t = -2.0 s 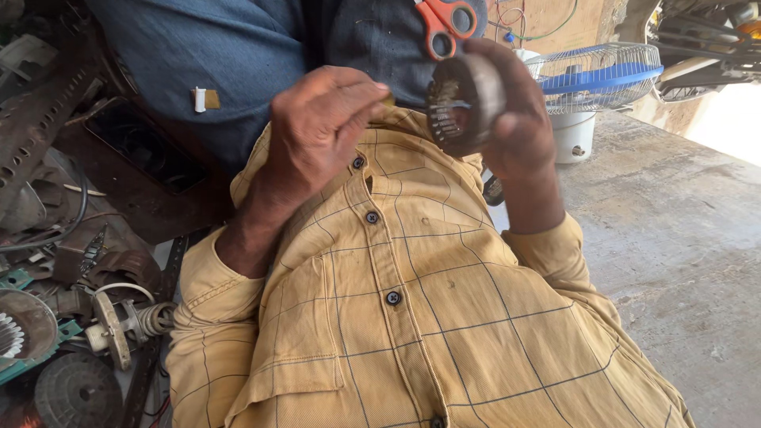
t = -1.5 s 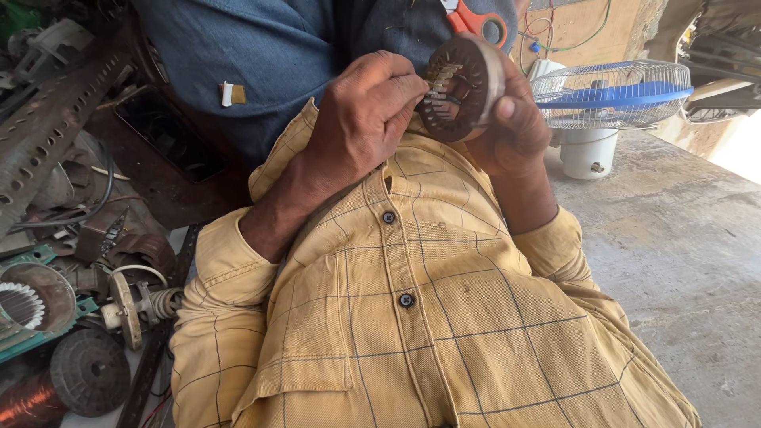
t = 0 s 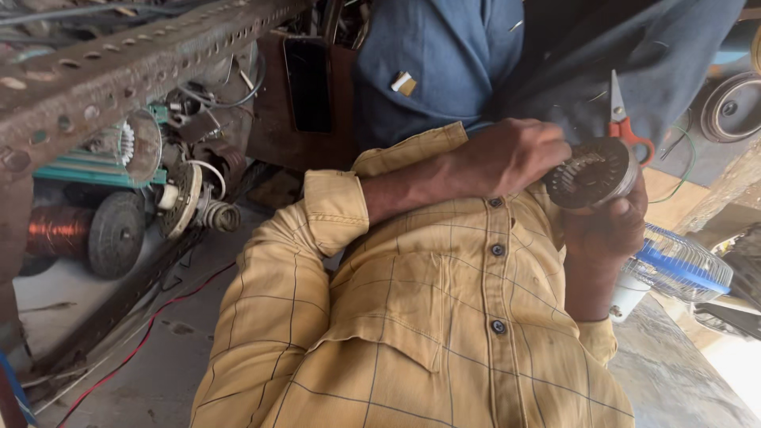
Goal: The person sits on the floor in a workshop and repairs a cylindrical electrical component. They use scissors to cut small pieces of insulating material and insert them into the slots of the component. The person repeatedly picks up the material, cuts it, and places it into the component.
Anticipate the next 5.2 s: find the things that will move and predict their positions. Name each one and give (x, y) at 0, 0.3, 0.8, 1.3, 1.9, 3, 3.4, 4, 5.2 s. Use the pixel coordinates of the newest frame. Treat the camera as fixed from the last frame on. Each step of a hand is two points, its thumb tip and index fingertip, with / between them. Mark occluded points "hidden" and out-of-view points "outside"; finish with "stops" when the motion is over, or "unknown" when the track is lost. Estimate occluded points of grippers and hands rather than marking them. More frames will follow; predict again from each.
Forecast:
slotted metal stator ring: (591, 175) (596, 168) (591, 166) (589, 163) (594, 167) (555, 186) (553, 185) (552, 186) (539, 173)
small yellowish insulation piece: (567, 166) (567, 166) (567, 166) (567, 166) (567, 166) (610, 163) (616, 163) (610, 166) hidden
left hand: (553, 167)/(559, 158) (440, 83)/(446, 63) (337, 81)/(273, 42) (347, 60)/(299, 19) (336, 40)/(327, 24) (563, 164)/(570, 155) (564, 162)/(572, 156) (562, 164)/(565, 158) (558, 197)/(599, 182)
right hand: (634, 196)/(614, 148) (625, 196)/(611, 139) (620, 193)/(602, 141) (619, 193)/(606, 141) (627, 193)/(612, 135) (619, 214)/(612, 150) (618, 212)/(614, 148) (619, 214)/(612, 150) (604, 187)/(639, 147)

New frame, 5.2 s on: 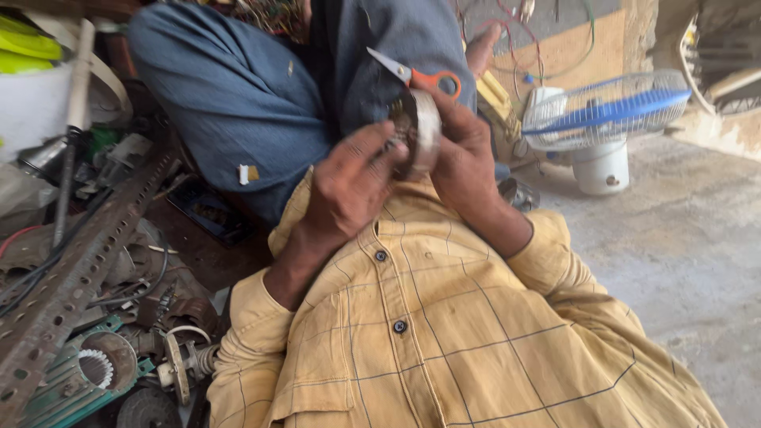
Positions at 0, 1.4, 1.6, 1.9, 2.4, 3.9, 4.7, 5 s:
slotted metal stator ring: (414, 134) (415, 166) stops
orange-handled scissors: (416, 78) (429, 83) (427, 86) (407, 77) (372, 124) stops
small yellowish insulation piece: hidden hidden hidden outside (328, 78) (352, 88) (347, 83) (348, 79)
right hand: (418, 136)/(417, 83) (444, 116)/(424, 92) (441, 101)/(427, 81) (426, 96)/(415, 79) (388, 166)/(362, 106) (375, 161)/(364, 108) (377, 177)/(357, 112) (379, 173)/(358, 114)

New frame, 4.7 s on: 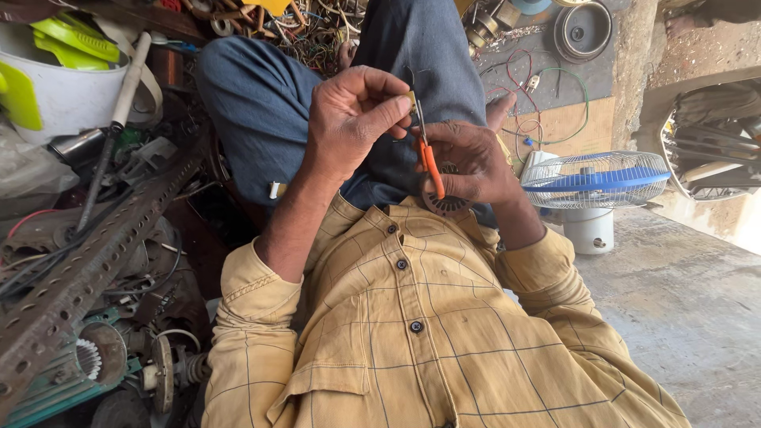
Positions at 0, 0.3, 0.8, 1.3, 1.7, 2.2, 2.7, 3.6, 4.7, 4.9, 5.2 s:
orange-handled scissors: (426, 147) (422, 145) (421, 147) (426, 141) (433, 109) (453, 87) stops
small yellowish insulation piece: (411, 101) (412, 98) (411, 97) (415, 108) (422, 113) (429, 120) (442, 134) (450, 128) (425, 138) stops
left hand: (405, 99)/(402, 92) (408, 95)/(404, 90) (408, 94)/(403, 91) (413, 102)/(410, 97) (403, 107)/(406, 89) (421, 121)/(419, 110) (440, 133)/(441, 126) (447, 133)/(443, 126) (413, 133)/(416, 119) (417, 134)/(417, 127) (417, 141)/(415, 138)
right hand: (423, 187)/(412, 128) (422, 185)/(410, 131) (425, 187)/(412, 133) (424, 175)/(415, 128) (437, 144)/(435, 127) (444, 128)/(436, 116) (445, 136)/(444, 132) (453, 127)/(455, 126) (427, 146)/(427, 138) (429, 146)/(427, 141) (431, 142)/(432, 136)

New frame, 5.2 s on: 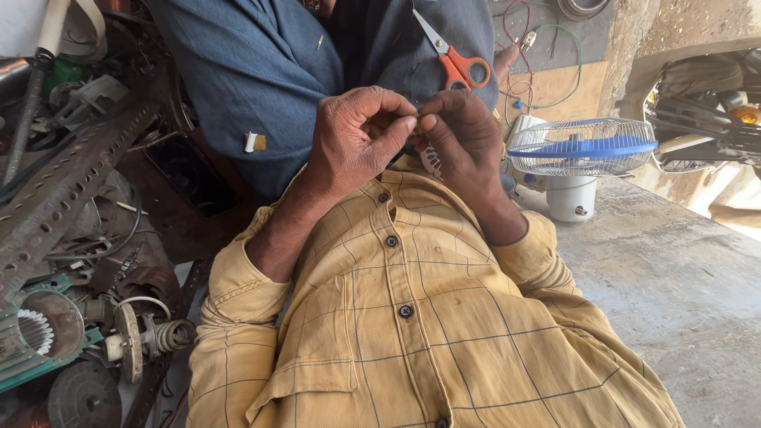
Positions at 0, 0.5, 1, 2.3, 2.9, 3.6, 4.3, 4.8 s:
small yellowish insulation piece: (417, 119) (418, 127) (418, 126) (430, 122) (427, 117) (429, 131) hidden hidden
left hand: (413, 119)/(410, 115) (414, 125)/(411, 119) (412, 125)/(411, 120) (432, 121)/(425, 116) (433, 126)/(422, 117) (420, 118)/(424, 129) (544, 371)/(501, 371) unknown
right hand: (427, 119)/(429, 112) (427, 124)/(424, 118) (430, 119)/(430, 118) (439, 123)/(442, 117) (438, 118)/(436, 115) (442, 129)/(445, 124) outside/(672, 410) outside/(683, 426)

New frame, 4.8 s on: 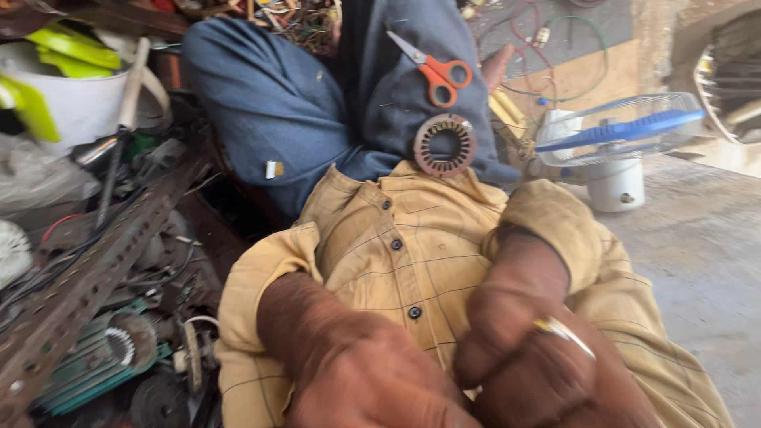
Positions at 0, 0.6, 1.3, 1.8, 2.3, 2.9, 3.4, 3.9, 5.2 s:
slotted metal stator ring: (444, 145) (444, 145) (444, 145) (444, 145) (444, 145) (444, 145) (436, 151) (445, 121) (422, 123)
small yellowish insulation piece: hidden (411, 187) (385, 165) (400, 165) (393, 165) (400, 156) (385, 142) (404, 136) (405, 121)
right hand: outside/(557, 407) (437, 188)/(432, 179) (396, 169)/(398, 159) (404, 159)/(404, 155) (406, 174)/(406, 168) (408, 175)/(407, 152) (409, 176)/(432, 112) (489, 122)/(442, 83) (442, 140)/(428, 84)

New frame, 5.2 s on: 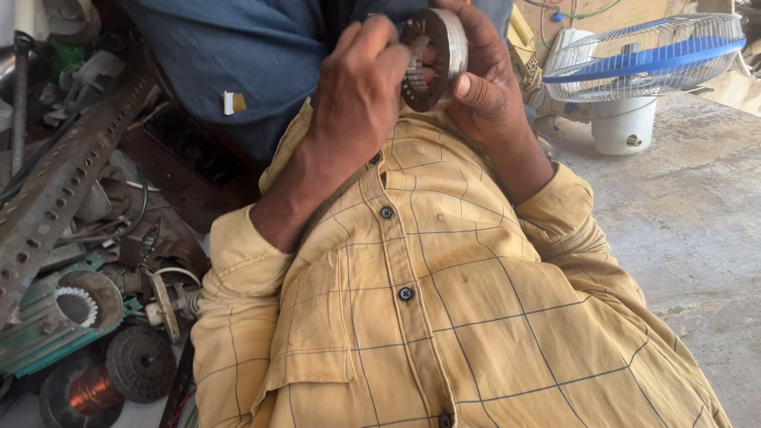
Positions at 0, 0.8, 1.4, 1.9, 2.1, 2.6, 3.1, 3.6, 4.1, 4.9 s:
slotted metal stator ring: (433, 59) (435, 61) (431, 61) (430, 64) (435, 63) (432, 59) (418, 46) (409, 44) (425, 54) (433, 69)
left hand: (397, 60)/(398, 64) (399, 69)/(396, 54) (399, 70)/(393, 63) (399, 66)/(394, 62) (386, 67)/(388, 56) (392, 67)/(386, 52) (391, 64)/(390, 37) (406, 104)/(401, 62) (425, 112)/(415, 71) (400, 66)/(395, 65)
right hand: (458, 85)/(444, 5) (466, 82)/(442, 11) (464, 83)/(438, 11) (467, 81)/(439, 8) (473, 76)/(447, 5) (473, 74)/outside (459, 26)/outside (425, 58)/(429, 4) (422, 58)/(431, 2) (423, 70)/(433, 15)

